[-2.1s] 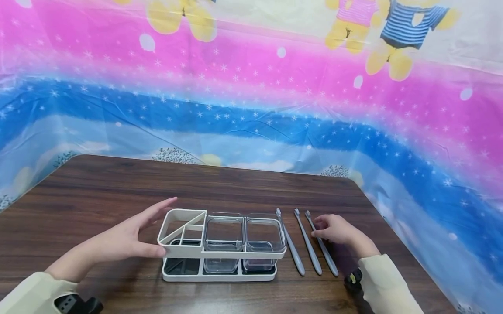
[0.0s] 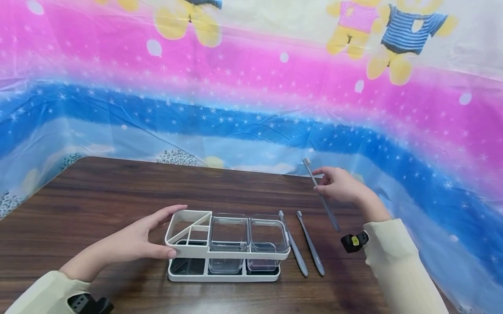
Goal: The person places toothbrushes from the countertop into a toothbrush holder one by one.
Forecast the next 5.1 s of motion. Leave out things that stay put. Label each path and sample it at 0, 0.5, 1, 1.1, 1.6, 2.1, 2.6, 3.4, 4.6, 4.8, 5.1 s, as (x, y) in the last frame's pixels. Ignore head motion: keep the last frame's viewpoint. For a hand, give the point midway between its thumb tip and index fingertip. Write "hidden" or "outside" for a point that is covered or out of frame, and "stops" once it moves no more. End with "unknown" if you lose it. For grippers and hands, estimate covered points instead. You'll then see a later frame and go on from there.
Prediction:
gray toothbrush: (321, 194) (288, 175) (247, 169) (240, 170) (212, 171) (203, 171) (202, 180) (196, 207) (196, 223) stops
right hand: (306, 181) (273, 163) (233, 157) (226, 157) (198, 158) (195, 162) (195, 172) (191, 199) (191, 217) stops

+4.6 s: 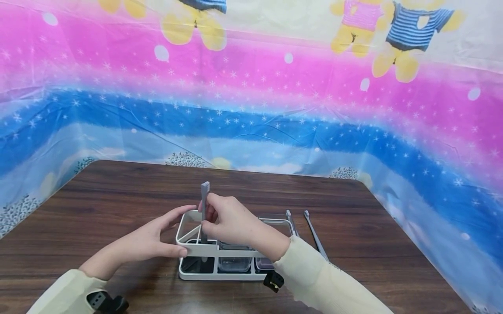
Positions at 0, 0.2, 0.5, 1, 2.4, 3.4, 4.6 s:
right hand: (200, 216) (199, 217) (199, 219) (200, 220) (223, 199) (294, 188) (301, 218)

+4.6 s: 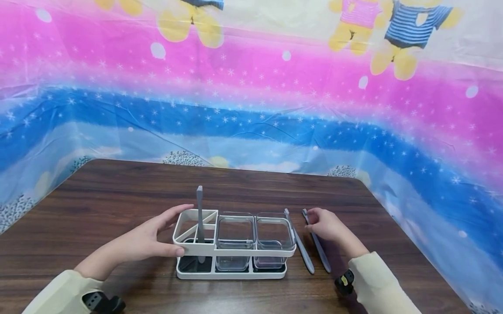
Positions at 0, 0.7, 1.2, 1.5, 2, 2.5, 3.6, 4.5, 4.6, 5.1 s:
gray toothbrush: (317, 242) (316, 241) (315, 241) (315, 242) (316, 227) (307, 192) (256, 166) (222, 175) (221, 178) (215, 197)
right hand: (299, 217) (300, 224) (299, 226) (300, 226) (301, 211) (292, 178) (247, 155) (217, 167) (216, 169) (212, 186)

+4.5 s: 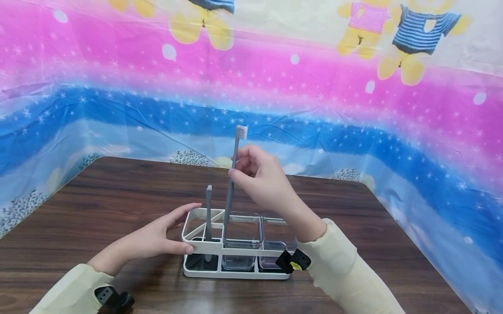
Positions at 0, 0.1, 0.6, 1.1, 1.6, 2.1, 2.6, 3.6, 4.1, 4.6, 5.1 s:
gray toothbrush: (233, 175) (231, 178) (224, 197) (222, 213) (221, 223) stops
right hand: (227, 167) (226, 169) (221, 186) (219, 203) (218, 215) (219, 218) (220, 216) (280, 191) (300, 191) (295, 207) (292, 218)

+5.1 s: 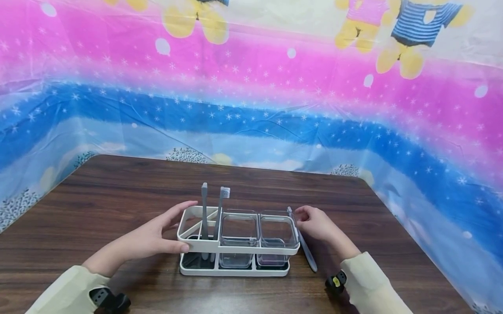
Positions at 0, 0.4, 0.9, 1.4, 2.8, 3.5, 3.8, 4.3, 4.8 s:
gray toothbrush: (303, 240) (302, 239) (302, 239) (303, 239) (305, 192) (292, 176) (273, 173) (239, 175) (227, 181)
right hand: (290, 215) (290, 220) (291, 223) (291, 224) (291, 180) (277, 164) (261, 164) (234, 169) (226, 173)

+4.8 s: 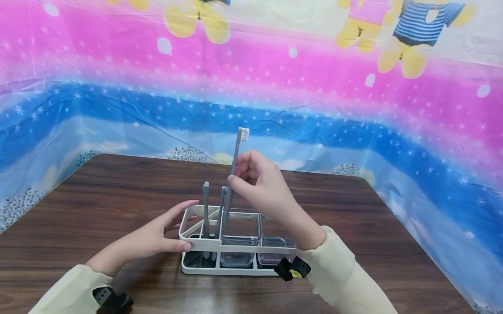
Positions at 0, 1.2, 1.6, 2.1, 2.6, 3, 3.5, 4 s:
gray toothbrush: (232, 181) (212, 213) (209, 224) (207, 228) (204, 231) stops
right hand: (228, 172) (208, 204) (205, 216) (202, 219) (201, 224) (201, 227) stops

